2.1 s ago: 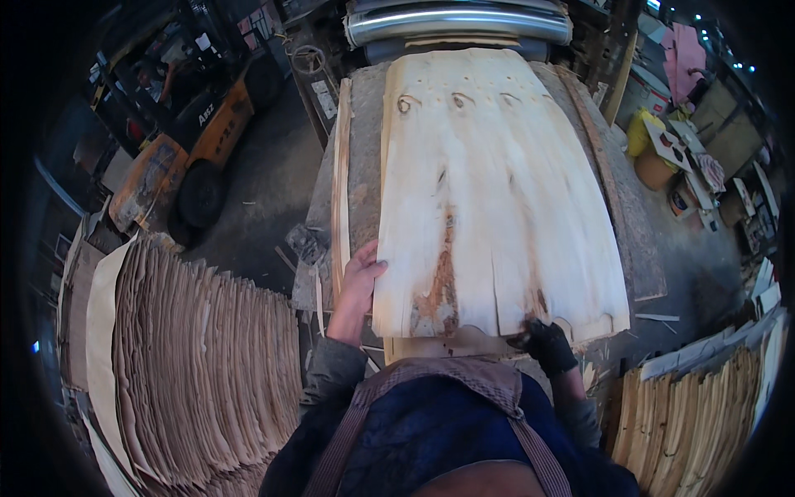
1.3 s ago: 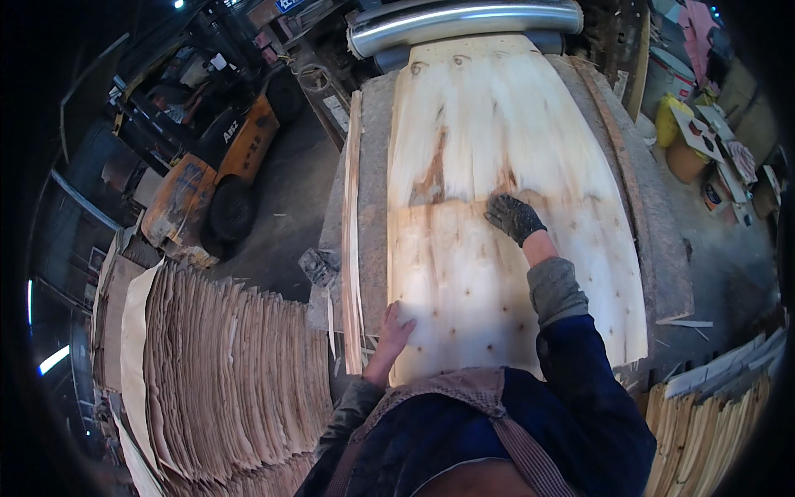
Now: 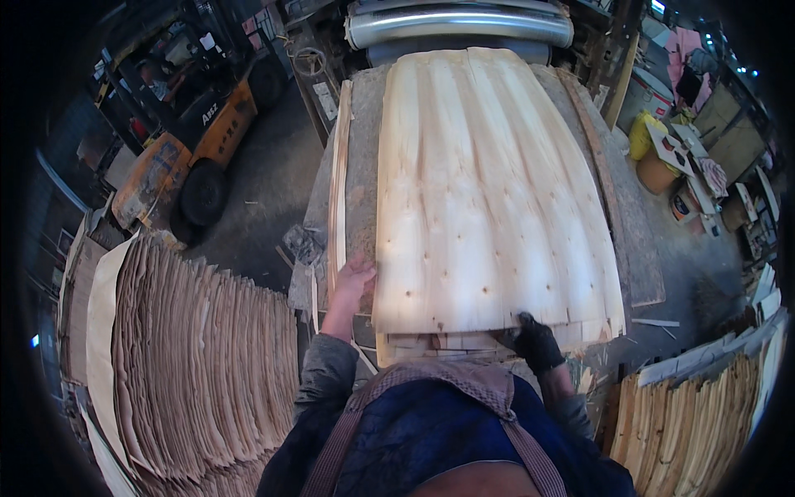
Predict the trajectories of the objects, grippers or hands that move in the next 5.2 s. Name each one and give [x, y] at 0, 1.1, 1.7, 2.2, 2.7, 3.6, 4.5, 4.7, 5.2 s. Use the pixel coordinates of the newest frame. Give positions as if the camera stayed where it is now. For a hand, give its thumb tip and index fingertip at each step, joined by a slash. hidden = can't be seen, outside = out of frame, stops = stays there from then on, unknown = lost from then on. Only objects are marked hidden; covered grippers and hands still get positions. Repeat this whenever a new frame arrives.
wavy veneer sheet with small dark knots: [487, 174] [458, 51] [458, 51] hidden hidden hidden hidden hidden hidden
pale veneer sheet with an oval knot and notched edge: hidden [486, 199] [483, 180] [486, 163] [491, 118] [481, 61] hidden hidden hidden
pale veneer sheet with tan bands and thin splits: hidden hidden hidden hidden [484, 283] [484, 283] [485, 172] [483, 150] [472, 106]
left hand: [372, 270]/[365, 256] [395, 297]/[387, 282] [383, 279]/[378, 257] [376, 259]/[372, 245] [394, 286]/[382, 273] [386, 285]/[383, 269] [375, 253]/[373, 232] [376, 252]/[367, 233] [403, 301]/[382, 282]
right hand: [508, 333]/[516, 326] [489, 275]/[473, 268] [530, 338]/[523, 341] [508, 330]/[510, 317] [511, 216]/[508, 216] [494, 259]/[479, 253] [519, 312]/[511, 313] [504, 272]/[499, 277] [476, 193]/[470, 195]

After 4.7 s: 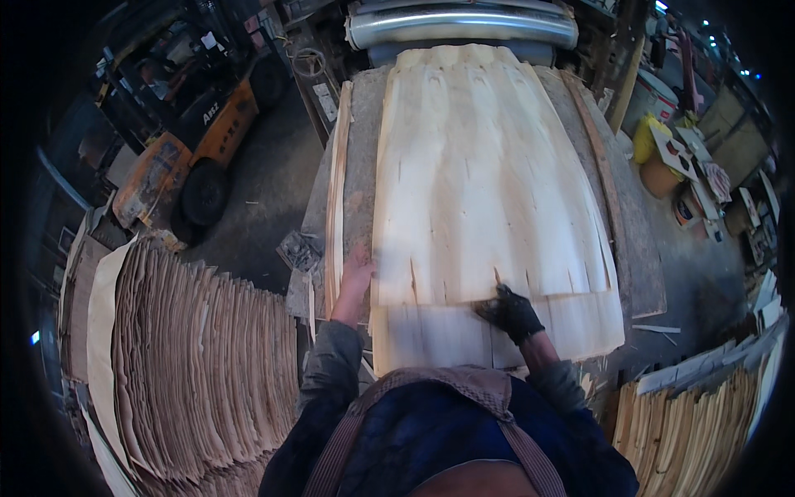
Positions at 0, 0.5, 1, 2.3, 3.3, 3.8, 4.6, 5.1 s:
pale veneer sheet with tan bands and thin splits: [482, 164] [473, 115] [467, 70] hidden hidden hidden hidden hidden
left hand: [373, 264]/[364, 244] [400, 311]/[379, 293] [396, 310]/[385, 289] [397, 308]/[379, 295] [404, 272]/[380, 257] [402, 269]/[379, 255] [398, 265]/[378, 251] [398, 259]/[377, 248]
right hand: [502, 287]/[496, 291] [475, 204]/[469, 206] [491, 296]/[476, 291] [569, 358]/[554, 362] [562, 343]/[543, 342] [550, 337]/[531, 344] [541, 278]/[557, 258] [543, 274]/[556, 256]

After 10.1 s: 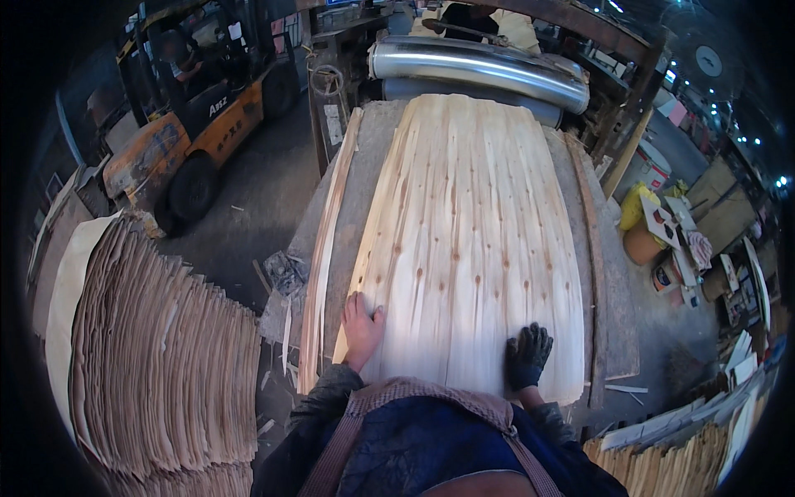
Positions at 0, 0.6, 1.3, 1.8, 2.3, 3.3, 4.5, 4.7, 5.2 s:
striped veneer sheet with many brown knots: [470, 226] [470, 226] [470, 226] [480, 220] [491, 225] [480, 244] [471, 253] stops
pale veneer sheet with two brown streaks and knots: hidden hidden hidden hidden hidden [446, 389] [446, 389] [446, 316] [438, 305]
left hand: [378, 311]/[360, 294] [379, 310]/[360, 293] [377, 311]/[358, 294] [361, 305]/[347, 294] [351, 315]/[352, 303] [353, 348]/[343, 328] [345, 369]/[340, 353] [340, 372]/[338, 354] [332, 360]/[332, 339]
right hand: [514, 343]/[527, 329] [513, 343]/[527, 330] [511, 345]/[527, 329] [511, 345]/[525, 328] [513, 351]/[519, 337] [487, 361]/[481, 360] [453, 357]/[443, 348] [443, 404]/[431, 401] [464, 414]/[456, 411]

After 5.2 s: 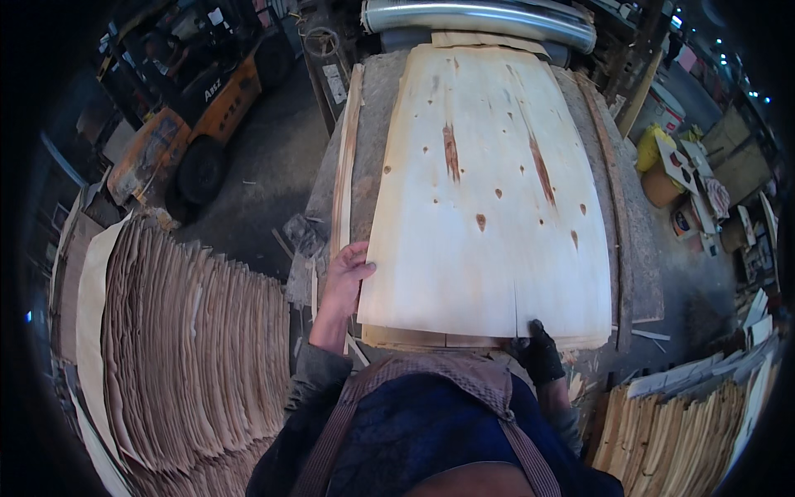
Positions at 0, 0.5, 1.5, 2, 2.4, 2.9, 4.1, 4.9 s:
pale veneer sheet with two brown streaks and knots: [491, 174] [501, 121] [476, 47] hidden hidden hidden hidden hidden
pale veneer sheet with long brown streaks: hidden [484, 284] [485, 181] [500, 150] [493, 105] [480, 59] hidden hidden
pale veneer sheet with many long brown streaks: hidden hidden hidden [469, 319] [469, 319] [486, 188] [489, 93] [471, 34]
veneer sheet with thin brown stripes and knots: hidden hidden hidden hidden hidden hidden [483, 243] [488, 169]
left hand: [373, 269]/[371, 245] [401, 302]/[377, 281] [377, 281]/[379, 258] [382, 285]/[367, 266] [394, 303]/[363, 286] [368, 288]/[363, 274] [390, 302]/[372, 282] [375, 270]/[375, 240]
right hand: [532, 324]/[520, 325] [524, 220]/[518, 221] [515, 334]/[504, 340] [525, 284]/[516, 286] [499, 207]/[488, 200] [502, 318]/[487, 321] [475, 218]/[464, 207] [524, 326]/[513, 332]

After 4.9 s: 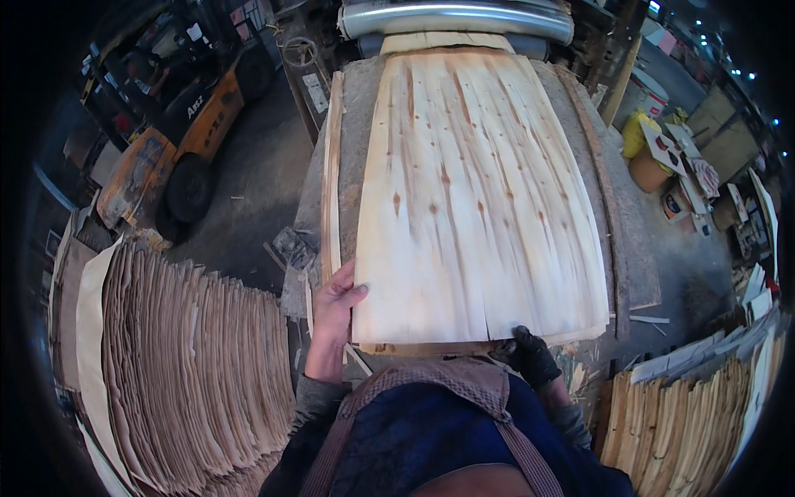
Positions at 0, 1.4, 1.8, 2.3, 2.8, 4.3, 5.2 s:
veneer sheet with thin brown stripes and knots: [472, 180] [455, 40] [455, 40] hidden hidden hidden hidden
veneer sheet with large brown bark patches: hidden [471, 188] [471, 177] [480, 169] [470, 111] hidden hidden
pale veneer sheet with grey spots and small knots: hidden hidden hidden hidden [475, 277] [480, 112] [456, 38]
pale veneer sheet with round brown knots: hidden hidden hidden hidden hidden [474, 283] [472, 180]
left hand: [366, 290]/[363, 259] [360, 289]/[356, 278] [355, 284]/[353, 270] [383, 292]/[378, 285] [383, 314]/[358, 296] [387, 314]/[358, 294] [357, 289]/[355, 265]
right hand: [518, 331]/[508, 337] [504, 338]/[494, 340] [519, 342]/[509, 341] [509, 331]/[502, 330] [487, 204]/[479, 206] [488, 228]/[481, 227] [516, 336]/[502, 339]

